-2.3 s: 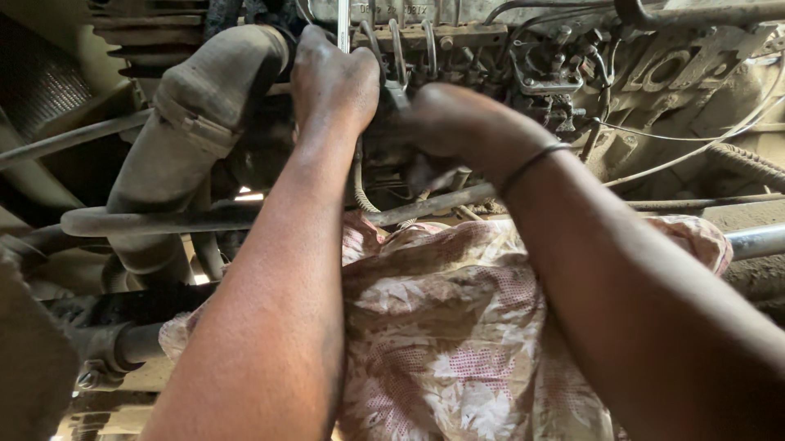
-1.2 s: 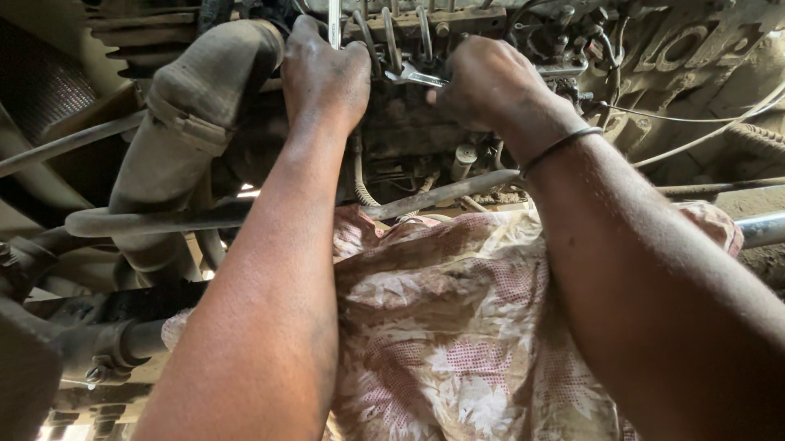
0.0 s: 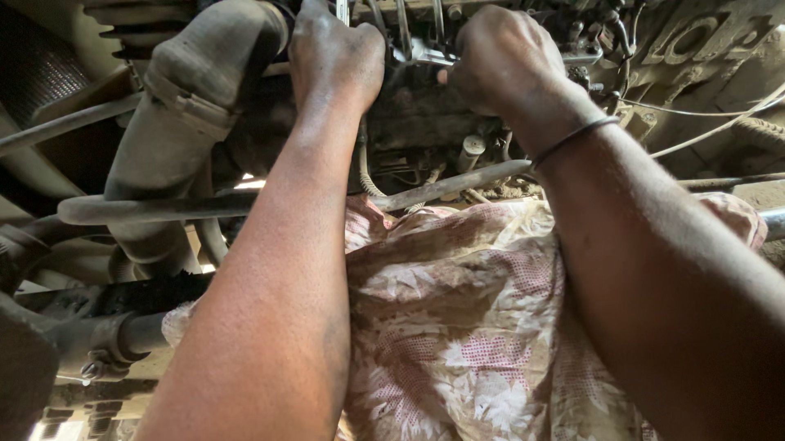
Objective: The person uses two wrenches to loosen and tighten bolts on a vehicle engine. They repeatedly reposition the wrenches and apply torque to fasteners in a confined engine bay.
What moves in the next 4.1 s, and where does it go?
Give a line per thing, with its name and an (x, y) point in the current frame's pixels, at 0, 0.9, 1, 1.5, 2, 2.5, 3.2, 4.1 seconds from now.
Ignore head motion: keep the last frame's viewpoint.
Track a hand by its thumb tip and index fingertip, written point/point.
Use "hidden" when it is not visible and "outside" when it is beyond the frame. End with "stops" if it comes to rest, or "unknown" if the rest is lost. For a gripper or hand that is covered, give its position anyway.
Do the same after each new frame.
silver open-ended wrench: (449, 61) (445, 58) (446, 60) (448, 61) (445, 52) (413, 97) (464, 68) (441, 84)
left hand: (357, 48)/(339, 14) (354, 39)/(337, 13) (357, 42)/(331, 1) (361, 37)/(346, 15) (362, 39)/(355, 23) (354, 39)/(340, 20) (351, 40)/(338, 13) (354, 39)/(346, 21)
right hand: (442, 75)/(473, 68) (451, 63)/(469, 57) (443, 76)/(475, 59) (437, 79)/(464, 63) (441, 67)/(468, 51) (408, 96)/(416, 117) (450, 89)/(470, 85) (420, 94)/(453, 96)

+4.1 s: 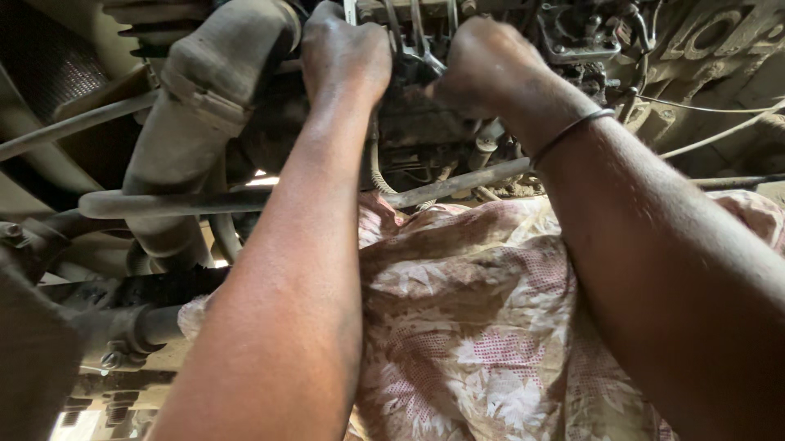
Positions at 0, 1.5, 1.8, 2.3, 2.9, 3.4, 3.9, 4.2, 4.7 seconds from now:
silver open-ended wrench: (449, 81) (466, 62) (469, 67) (459, 62) (411, 110) (469, 64) (468, 56) (459, 54) (425, 100)
right hand: (428, 91)/(461, 93) (481, 67)/(487, 74) (480, 62)/(488, 64) (457, 56)/(472, 59) (403, 75)/(408, 95) (479, 66)/(487, 70) (476, 56)/(486, 59) (471, 62)/(480, 66) (420, 70)/(426, 95)

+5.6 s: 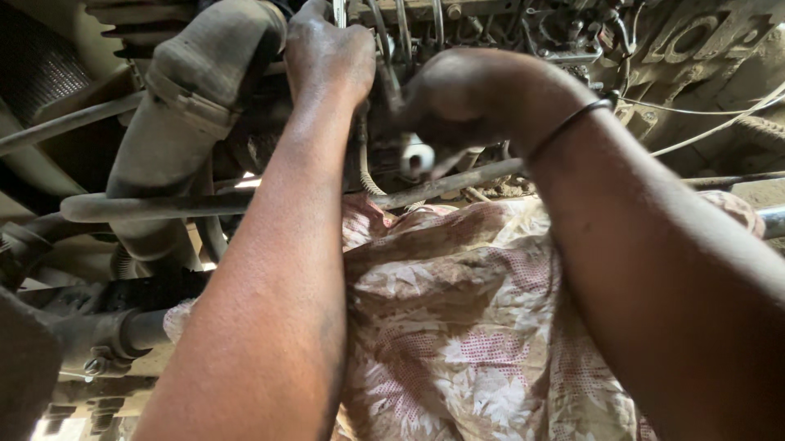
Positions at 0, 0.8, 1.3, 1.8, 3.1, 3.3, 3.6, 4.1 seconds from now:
silver open-ended wrench: (404, 120) (458, 71) (456, 66) (459, 75) (436, 96) (436, 93) (434, 96) (409, 136)
left hand: (349, 41)/(336, 2) (343, 48)/(330, 1) (344, 47)/(335, 13) (354, 42)/(347, 28) (348, 41)/(342, 21) (351, 44)/(335, 7) (348, 44)/(341, 17) (351, 41)/(343, 23)
right hand: (400, 123)/(402, 144) (471, 75)/(456, 72) (458, 64)/(460, 62) (453, 63)/(469, 64) (421, 80)/(420, 98) (426, 73)/(420, 94) (430, 78)/(428, 105) (382, 112)/(399, 138)

